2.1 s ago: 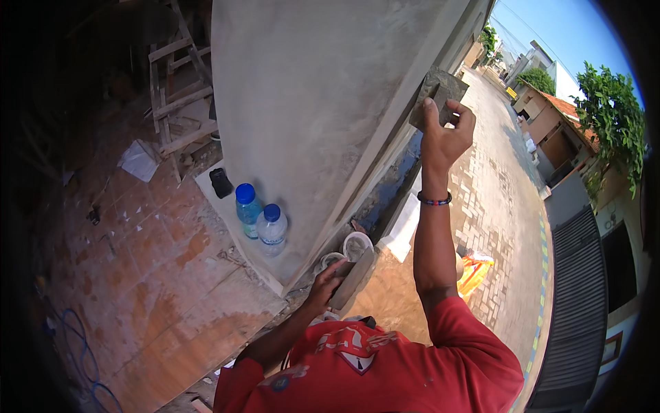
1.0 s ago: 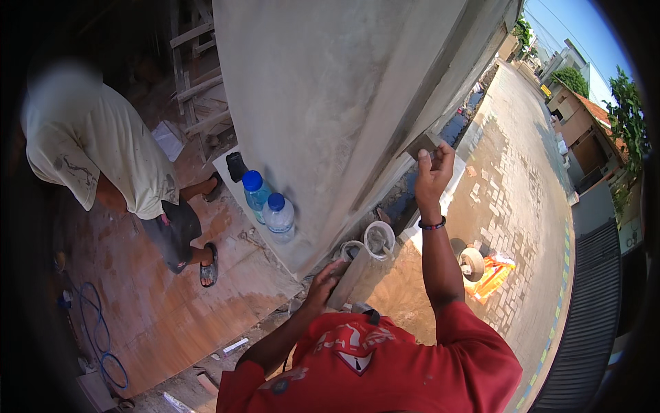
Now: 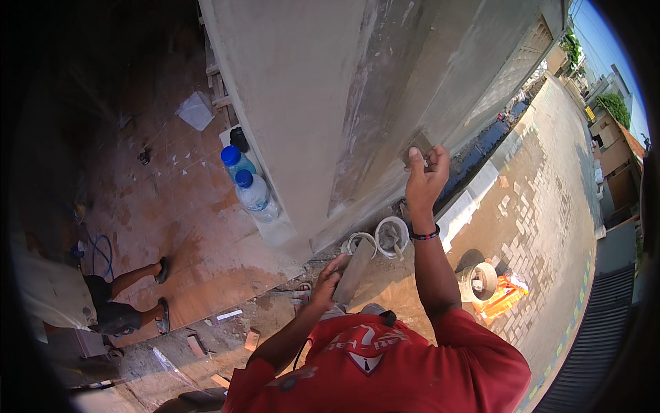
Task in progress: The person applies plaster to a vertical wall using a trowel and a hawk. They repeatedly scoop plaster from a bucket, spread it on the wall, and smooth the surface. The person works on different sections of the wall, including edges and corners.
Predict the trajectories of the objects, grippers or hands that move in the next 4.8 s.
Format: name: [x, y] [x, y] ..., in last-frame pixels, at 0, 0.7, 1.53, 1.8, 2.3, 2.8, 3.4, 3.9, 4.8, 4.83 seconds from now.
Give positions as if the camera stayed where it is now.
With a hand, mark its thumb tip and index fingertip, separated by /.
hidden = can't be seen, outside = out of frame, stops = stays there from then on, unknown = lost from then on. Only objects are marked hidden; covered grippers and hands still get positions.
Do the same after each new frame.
small square trowel with block handle: [418, 150] [436, 25] [404, 139] [408, 89] [416, 68] [463, 20] outside hidden [452, 132] [453, 136]
large rectangular plastering float (hawk): [354, 272] [337, 267] [345, 260] [349, 258] [354, 257] [354, 252] [356, 244] [354, 238] [358, 250] [357, 251]
left hand: [343, 275]/[345, 256] [327, 269]/[327, 252] [338, 263]/[339, 243] [339, 261]/[341, 241] [345, 259]/[345, 238] [345, 255]/[345, 235] [347, 244]/[350, 227] [346, 240]/[349, 223] [349, 248]/[355, 230] [348, 249]/[354, 231]
right hand: [415, 150]/[428, 141] [432, 44]/[454, 31] [397, 131]/[412, 119] [407, 97]/[424, 83] [412, 79]/[429, 65] [462, 22]/[477, 16] outside unknown

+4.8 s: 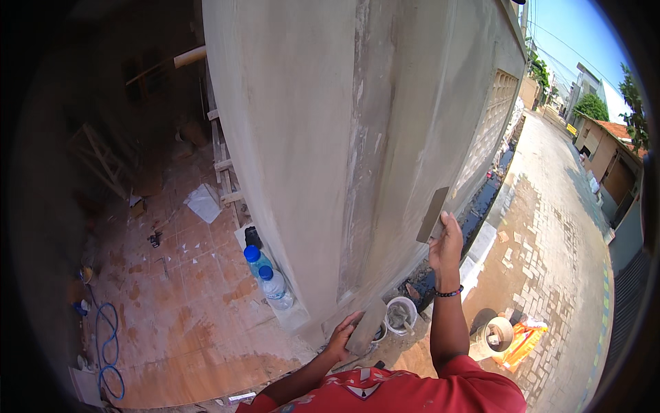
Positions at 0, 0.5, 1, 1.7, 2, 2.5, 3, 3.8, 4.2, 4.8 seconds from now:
small square trowel with block handle: [434, 216] [430, 223] [422, 170] [408, 260] [414, 187] [419, 213] [398, 238] [376, 218] [400, 206] [396, 321]
large rectangular plastering float (hawk): [366, 327] [365, 338] [357, 340] [339, 341] [346, 342] [343, 343] [335, 353] [337, 364] stops
left hand: [358, 326]/[362, 311] [354, 335]/[363, 322] [346, 336]/[357, 322] [332, 335]/[342, 325] [335, 335]/[345, 326] [331, 337]/[340, 330] [322, 349]/[328, 343] [324, 365]/[332, 358] [320, 358]/[330, 353] [325, 361]/[336, 358]
right hand: [445, 215]/[439, 210] [446, 229]/[431, 212] [406, 181]/[439, 169] [411, 262]/[419, 253] [412, 192]/[427, 184] [414, 218]/[423, 212] [395, 241]/[399, 238] [379, 233]/[389, 221] [397, 224]/[404, 214] [401, 321]/[397, 320]

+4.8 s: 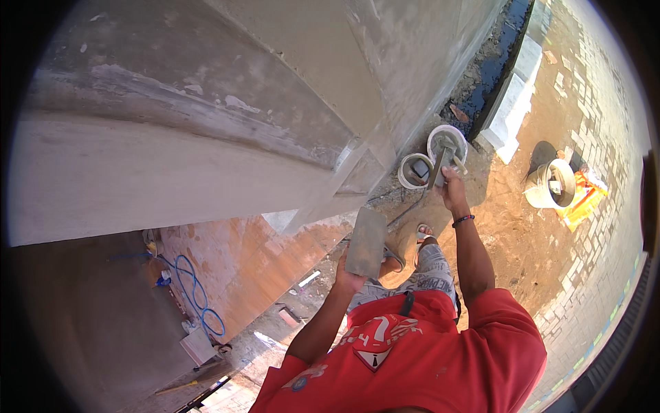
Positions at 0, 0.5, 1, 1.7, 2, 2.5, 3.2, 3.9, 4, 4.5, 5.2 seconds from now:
small square trowel with block handle: [438, 169] [457, 193] [454, 153] [462, 164] [459, 166] [458, 156] [447, 152] [450, 149] [451, 149] [450, 155] [454, 177]
large rectangular plastering float (hawk): [366, 243] [389, 215] [390, 207] [400, 197] [408, 194] [407, 194] [409, 195] [406, 193] [406, 193] [405, 194] [417, 173]
scooping trowel with round wooden handle: [454, 158] [454, 158] [454, 158] [454, 158] [454, 158] [454, 158] [454, 158] [454, 158] [454, 158] [448, 156] [452, 171]
left hand: [351, 245]/[365, 237] [376, 217]/[386, 213] [380, 210]/[387, 206] [392, 199]/[399, 196] [399, 196]/[407, 192] [400, 194]/[407, 190] [400, 196]/[408, 193] [397, 195]/[405, 191] [397, 195]/[405, 191] [395, 194]/[403, 192] [410, 171]/[417, 169]
right hand: [444, 169]/[439, 167] [460, 191]/[456, 191] [457, 153]/[454, 150] [467, 164]/[467, 164] [461, 163]/[460, 161] [462, 155]/[460, 152] [450, 150]/[451, 153] [454, 150]/[449, 148] [454, 150]/[451, 148] [453, 156]/[453, 156] [460, 182]/[460, 175]

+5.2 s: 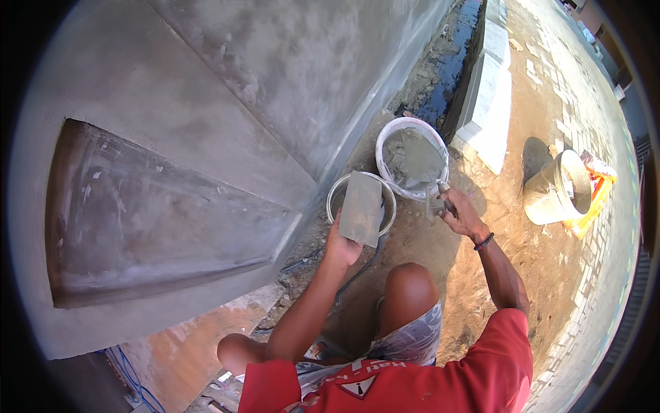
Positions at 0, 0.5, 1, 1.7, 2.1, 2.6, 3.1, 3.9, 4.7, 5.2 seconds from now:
small square trowel with block handle: [433, 206] [443, 195] [461, 192] [438, 187] [443, 169] [429, 171] [384, 217] [352, 244] [352, 227] hidden
large rectangular plastering float (hawk): [361, 210] [392, 146] [385, 128] [362, 179] [363, 205] [365, 195] [327, 227] [297, 252] [276, 270] [289, 245]
scooping trowel with round wooden handle: [437, 192] [451, 179] [454, 173] [446, 190] [427, 187] stops
left hand: [346, 208]/[360, 202] [376, 144]/[389, 139] [371, 122]/[383, 116] [345, 177]/[365, 165] [340, 205]/[360, 186] [343, 205]/[363, 192] [296, 247]/[312, 214] [262, 269]/[279, 215] [259, 281]/[255, 230] [248, 258]/[275, 208]
right hand: [445, 212]/[444, 200] [463, 197]/[459, 190] [481, 198]/[478, 195] [448, 190]/[446, 184] [447, 170]/[446, 168] [450, 172]/[437, 161] [410, 257]/[414, 218] [368, 270]/[363, 250] [365, 240]/[367, 262] unknown

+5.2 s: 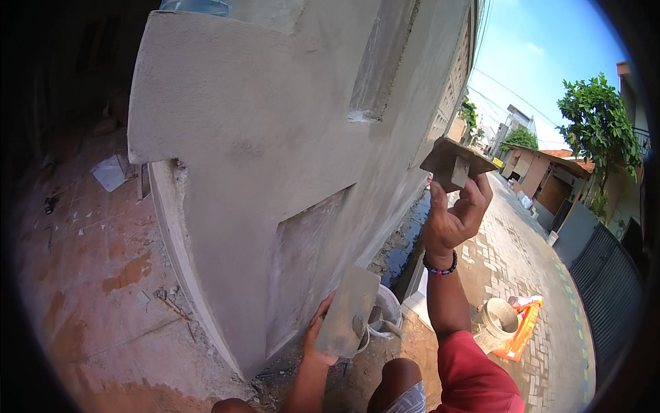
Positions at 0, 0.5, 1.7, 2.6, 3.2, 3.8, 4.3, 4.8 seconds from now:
small square trowel with block handle: [458, 164] outside outside outside outside [451, 49] outside outside
large rectangular plastering float (hawk): [348, 312] [357, 300] [373, 309] [372, 314] [371, 317] [375, 319] [405, 305] [368, 313]
left hand: [321, 314]/[336, 294] [334, 299]/[352, 289] [354, 308]/[367, 299] [357, 309]/[368, 302] [357, 314]/[367, 307] [359, 316]/[370, 311] [386, 301]/[403, 292] [331, 300]/[364, 300]
right hand: [432, 185]/[460, 176] outside outside outside outside [444, 40]/[463, 39] outside outside

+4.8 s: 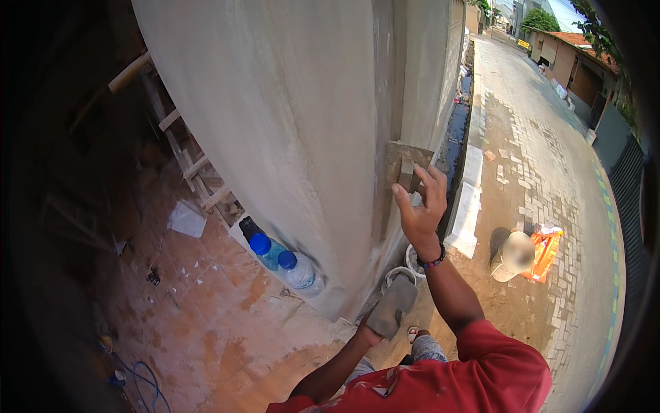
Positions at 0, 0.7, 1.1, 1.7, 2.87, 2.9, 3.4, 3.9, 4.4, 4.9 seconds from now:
small square trowel with block handle: [407, 168] [403, 191] [404, 173] [405, 222] [420, 196] [418, 195] [409, 183] [416, 155] [426, 187] [423, 167]
large rectangular plastering float (hawk): [392, 307] [382, 308] [376, 308] [377, 309] [375, 311] [375, 311] [376, 311] [377, 314] [374, 315] [367, 314]
left hand: [379, 305]/[391, 301] [369, 304]/[382, 303] [362, 303]/[377, 299] [362, 305]/[377, 302] [361, 307]/[375, 307] [361, 307]/[375, 306] [363, 308]/[376, 305] [362, 309]/[378, 308] [359, 311]/[376, 309] [356, 310]/[371, 309]
right hand: [398, 187]/[418, 168] [393, 207]/[411, 193] [390, 194]/[414, 175] [406, 228]/[418, 216] [419, 200]/[426, 198] [416, 200]/[425, 198] [396, 193]/[416, 187] [398, 168]/[421, 162] [424, 194]/[434, 183] [425, 166]/[431, 156]

